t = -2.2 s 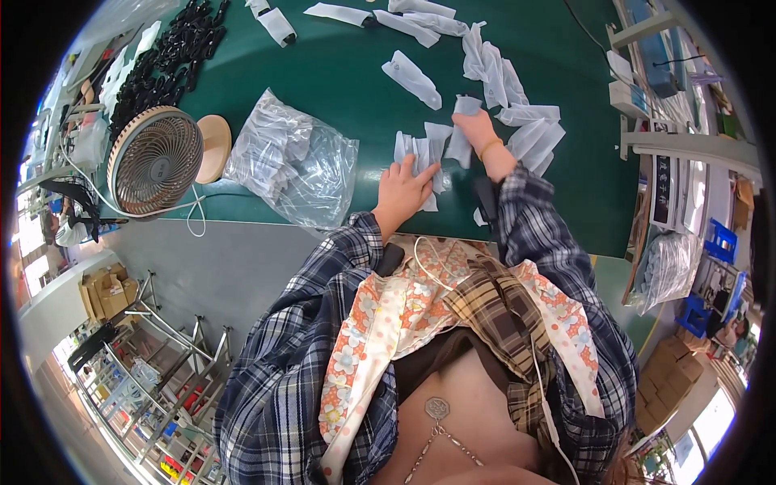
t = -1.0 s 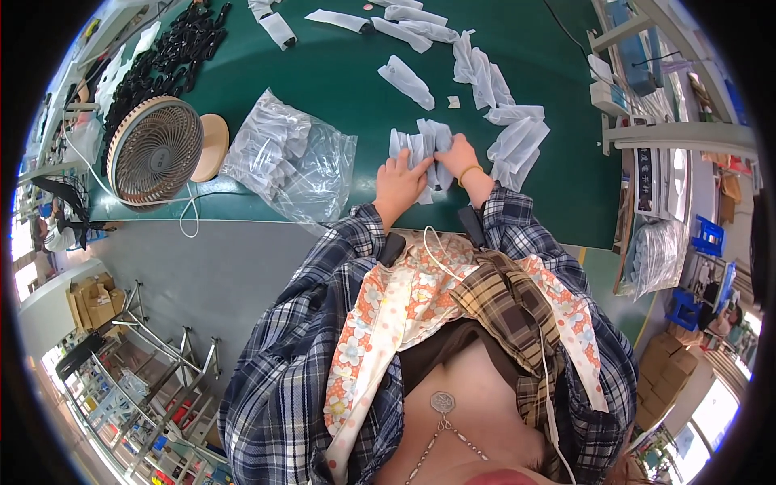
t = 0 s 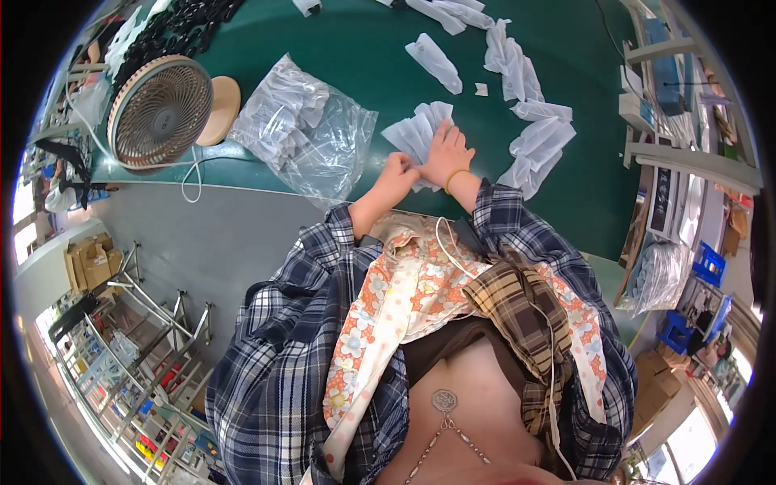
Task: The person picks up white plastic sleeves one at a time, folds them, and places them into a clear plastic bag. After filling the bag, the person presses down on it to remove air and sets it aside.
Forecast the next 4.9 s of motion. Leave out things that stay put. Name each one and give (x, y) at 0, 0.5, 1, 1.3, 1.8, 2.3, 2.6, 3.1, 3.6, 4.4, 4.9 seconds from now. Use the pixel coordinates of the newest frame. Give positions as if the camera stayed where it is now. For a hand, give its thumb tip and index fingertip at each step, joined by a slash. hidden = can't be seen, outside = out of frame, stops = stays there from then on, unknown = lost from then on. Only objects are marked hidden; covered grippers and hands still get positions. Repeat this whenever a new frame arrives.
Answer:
bundle of white plastic sleeves: (418, 133) (422, 127) (366, 187) (328, 156) hidden hidden hidden hidden hidden hidden hidden
bundle of white plastic sleeves: (537, 153) (537, 153) (537, 153) (537, 153) (537, 153) (525, 157) (483, 129) (464, 136) (434, 149) (427, 144) (425, 146)
white plastic sleeve: hidden hidden hidden hidden hidden hidden hidden (465, 122) (461, 112) (443, 144) hidden
left hand: (415, 170)/(405, 154) (377, 185)/(365, 163) (332, 176)/(332, 162) (341, 189)/(337, 169) (333, 193)/(330, 175) (325, 204)/(327, 190) (398, 158)/(404, 150) (455, 148)/(433, 123) (428, 169)/(409, 153) (428, 169)/(402, 140) (436, 178)/(440, 158)
right hand: (415, 166)/(447, 122) (431, 158)/(445, 113) (395, 193)/(371, 149) (348, 186)/(345, 133) (328, 150)/(324, 117) (519, 135)/(530, 123) (480, 135)/(491, 115) (477, 203)/(488, 196) (435, 171)/(440, 161) (441, 162)/(451, 153) (491, 151)/(495, 140)

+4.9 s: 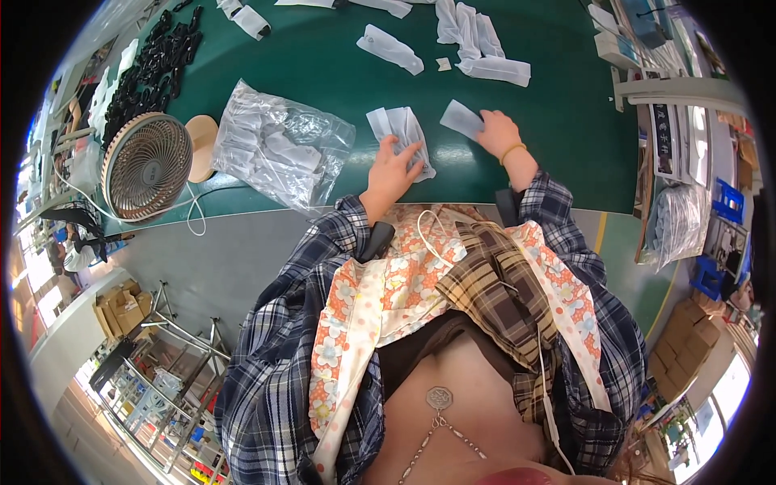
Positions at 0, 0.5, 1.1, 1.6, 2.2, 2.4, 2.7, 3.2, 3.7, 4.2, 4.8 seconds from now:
bundle of white plastic sleeves: (399, 136) (405, 127) (408, 126) (405, 128) (351, 168) (322, 187) (293, 165) (285, 144) hidden hidden hidden
white plastic sleeve: (467, 121) (422, 130) hidden hidden hidden hidden hidden hidden hidden hidden hidden
white plastic sleeve: (495, 69) (495, 69) (479, 100) (428, 111) hidden hidden hidden hidden hidden hidden hidden
bundle of white plastic sleeves: (468, 29) (468, 29) (468, 29) (468, 29) (468, 29) (468, 29) (468, 29) (468, 29) (468, 29) (468, 29) (435, 74)
left hand: (420, 164)/(420, 144) (422, 164)/(423, 141) (425, 166)/(429, 142) (395, 163)/(391, 147) (314, 181)/(307, 167) (318, 177)/(313, 164) (349, 194)/(345, 186) (321, 162)/(315, 151) (352, 151)/(329, 135) (333, 134)/(315, 114) (357, 185)/(358, 175)
right hand: (472, 124)/(473, 112) (423, 135)/(424, 128) (478, 120)/(482, 111) (418, 152)/(435, 111) (399, 178)/(377, 131) (369, 189)/(335, 150) (339, 178)/(337, 128) (331, 154)/(335, 109) (354, 119)/(353, 116) (370, 110)/(372, 102) (420, 91)/(421, 60)

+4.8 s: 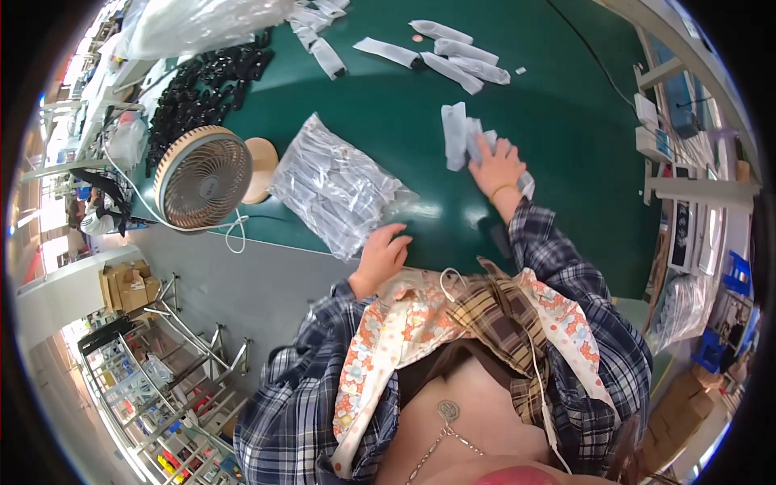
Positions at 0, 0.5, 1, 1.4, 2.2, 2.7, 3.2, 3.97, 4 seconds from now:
bundle of white plastic sleeves: (491, 152) (470, 190) (458, 205) (460, 205) (431, 215) (429, 206) (437, 213) (428, 213) (428, 212)
white plastic sleeve: hidden (498, 191) (508, 193) (508, 184) (442, 215) hidden hidden hidden hidden
white plastic sleeve: (453, 135) (453, 135) (453, 135) (453, 135) (452, 142) (438, 203) hidden hidden hidden
white plastic sleeve: (452, 73) (452, 73) (452, 73) (452, 73) (452, 73) (452, 73) (447, 67) (463, 115) (469, 125)
left hand: (405, 246)/(408, 238) (459, 201)/(444, 190) (465, 230)/(445, 210) (470, 229)/(445, 203) (438, 239)/(438, 215) (440, 233)/(446, 209) (441, 236)/(452, 212) (437, 235)/(449, 211) (435, 235)/(446, 212)
right hand: (475, 164)/(481, 135) (479, 215)/(487, 207) (463, 218)/(470, 213) (511, 205)/(516, 199) (457, 136)/(455, 128) (449, 217)/(451, 216) (462, 97)/(465, 79) (479, 165)/(483, 139) (485, 181)/(488, 156)

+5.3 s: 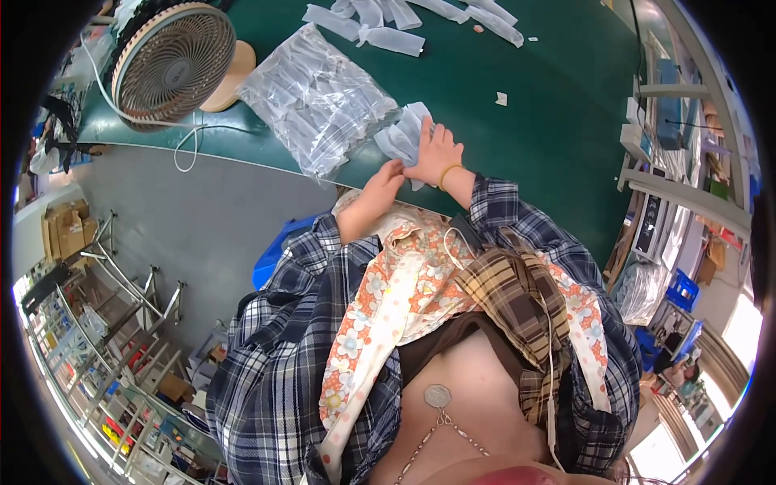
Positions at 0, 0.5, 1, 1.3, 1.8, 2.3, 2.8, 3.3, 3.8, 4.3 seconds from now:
clear plastic bag of sleeves: (316, 101) (312, 97) (297, 105) (303, 96) (302, 99) (317, 98) (334, 97) stops
bundle of white plastic sleeves: (404, 137) (409, 131) (313, 114) (318, 94) hidden hidden hidden hidden hidden hidden
white plastic sleeve: (393, 40) (393, 40) (393, 40) (393, 40) (393, 40) (389, 48) (391, 51) (472, 66) (507, 115) (488, 161)
bundle of white plastic sleeves: (373, 11) (373, 11) (373, 11) (373, 11) (373, 11) (373, 11) (373, 11) (373, 11) (362, 8) (391, 20)
left hand: (403, 178)/(403, 161) (325, 162)/(318, 142) (323, 175)/(318, 154) (333, 182)/(329, 160) (340, 125)/(327, 97) unknown
right hand: (412, 168)/(432, 118) (417, 160)/(431, 110) (329, 168)/(312, 130) (325, 146)/(301, 123) (422, 119)/(421, 111) (419, 57)/(425, 58) (418, 68)/(427, 72) (475, 70)/(480, 69) (524, 155)/(525, 155) (470, 184)/(496, 171)

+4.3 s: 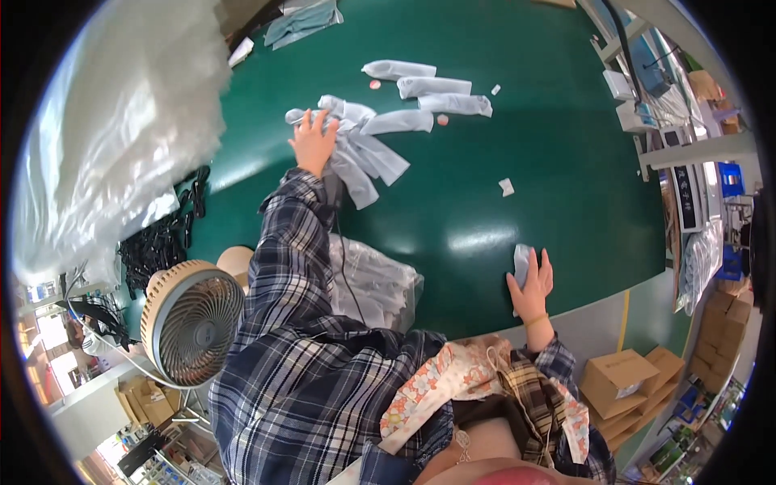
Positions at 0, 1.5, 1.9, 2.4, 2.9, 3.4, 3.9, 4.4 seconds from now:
white plastic sleeve: (523, 264) (521, 285) (522, 287) (490, 285) (487, 285) (475, 279) stops
bundle of white plastic sleeves: (359, 154) (526, 212) (526, 212) (526, 212) (526, 212) (530, 204) hidden hidden
white plastic sleeve: hidden (442, 274) (430, 307) (443, 263) stops
white plastic sleeve: hidden (506, 208) (506, 208) (506, 208) (506, 208) (512, 208) (501, 261) (477, 249)
left hand: (340, 125)/(328, 113) (437, 308)/(425, 295) (432, 278)/(433, 279) (456, 281)/(436, 272) (467, 291)/(453, 283) (477, 288)/(454, 281) (476, 288)/(452, 281) (477, 289)/(458, 274)
right hand: (515, 278)/(533, 254) (500, 272)/(504, 244) (495, 268)/(503, 240) (473, 274)/(485, 256) (465, 267)/(479, 261) (513, 227)/(514, 219) (498, 236)/(501, 232) (476, 268)/(481, 252)

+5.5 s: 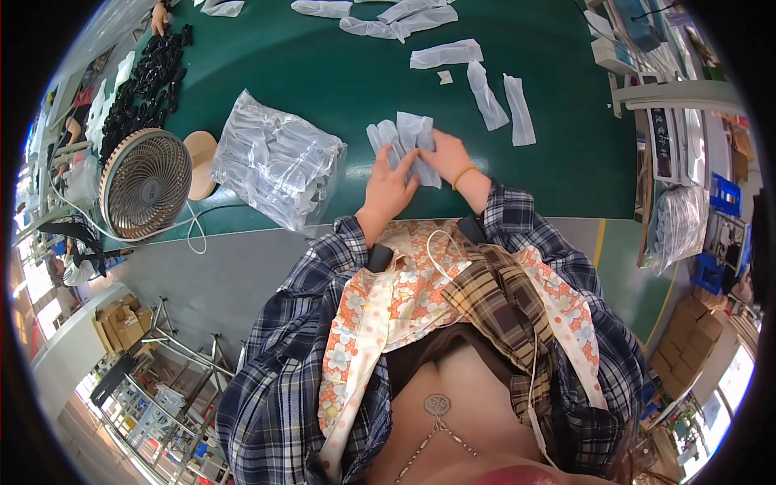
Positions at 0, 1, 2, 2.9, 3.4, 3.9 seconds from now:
clear plastic bag of sleeves: (278, 160) (278, 160) (278, 160) (267, 162) (255, 156) (273, 154)
bundle of white plastic sleeves: (406, 139) (402, 143) (378, 155) (344, 211) (269, 148) hidden
white plastic sleeve: (486, 96) (434, 130) hidden hidden hidden hidden
left hand: (415, 177)/(416, 153) (415, 181)/(417, 154) (379, 187)/(386, 147) (310, 206)/(306, 195) (308, 205)/(304, 194) (312, 140)/(294, 117)
right hand: (423, 150)/(426, 143) (431, 139)/(443, 130) (409, 183)/(402, 139) (391, 206)/(357, 179) (293, 170)/(285, 137) (363, 146)/(360, 123)

